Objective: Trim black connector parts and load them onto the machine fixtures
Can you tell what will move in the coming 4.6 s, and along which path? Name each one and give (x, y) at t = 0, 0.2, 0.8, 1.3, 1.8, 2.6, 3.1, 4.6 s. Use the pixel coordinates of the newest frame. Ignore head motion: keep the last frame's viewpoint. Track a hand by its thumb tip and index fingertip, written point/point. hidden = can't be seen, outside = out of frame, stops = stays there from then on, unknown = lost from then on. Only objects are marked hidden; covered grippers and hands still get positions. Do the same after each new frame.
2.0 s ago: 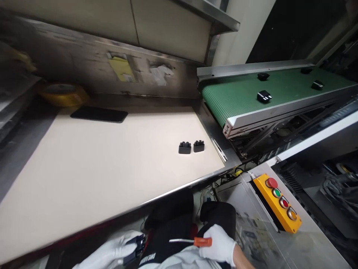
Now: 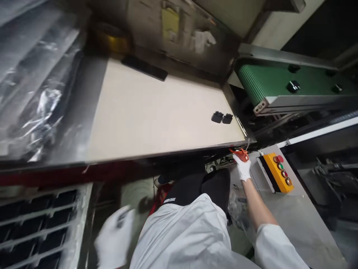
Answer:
black connector part: (227, 119) (227, 119) (226, 120) (232, 131) stops
black connector part: (294, 87) (294, 87) (294, 87) (294, 87) hidden hidden hidden (312, 162)
black connector part: (294, 68) (294, 68) (294, 68) (294, 68) (294, 68) (294, 68) (288, 70) (292, 147)
left hand: (145, 199)/(146, 198) (188, 176)/(191, 172) (227, 124)/(223, 115) (233, 136)/(226, 131) (230, 138)/(226, 129) (291, 68)/(289, 59) (288, 71)/(290, 67) (301, 155)/(306, 141)
right hand: (235, 153)/(236, 151) (240, 151)/(243, 147) (233, 159)/(233, 157) (268, 156)/(264, 155) (287, 80)/(291, 86) (286, 87)/(281, 86) unknown

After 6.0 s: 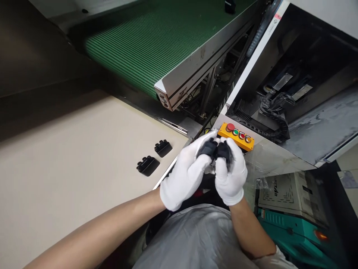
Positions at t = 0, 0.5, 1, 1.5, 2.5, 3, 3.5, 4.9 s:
black connector part: (223, 152) (231, 153) (238, 155) (239, 156) (233, 163) (244, 180) (221, 186) (241, 174)
black connector part: (208, 150) (214, 152) (215, 152) (214, 152) (209, 158) (211, 164) (212, 164) (202, 158)
left hand: (212, 155)/(220, 133) (220, 154)/(224, 135) (220, 161)/(214, 127) (223, 160)/(212, 127) (227, 166)/(225, 152) (222, 168)/(229, 156) (210, 170)/(222, 163) (220, 163)/(221, 147)
right hand: (215, 158)/(229, 139) (221, 154)/(233, 143) (225, 160)/(242, 136) (227, 158)/(245, 139) (236, 155)/(227, 155) (233, 181)/(227, 168) (213, 187)/(203, 171) (260, 156)/(227, 156)

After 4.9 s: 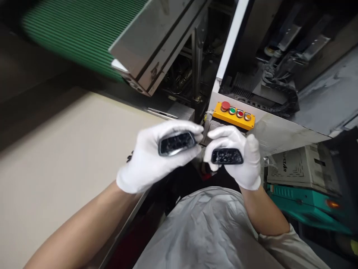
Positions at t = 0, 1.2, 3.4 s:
black connector part: (177, 143) hidden outside
right hand: (248, 132)/(212, 137) (118, 130)/(129, 126) (165, 118)/(167, 116)

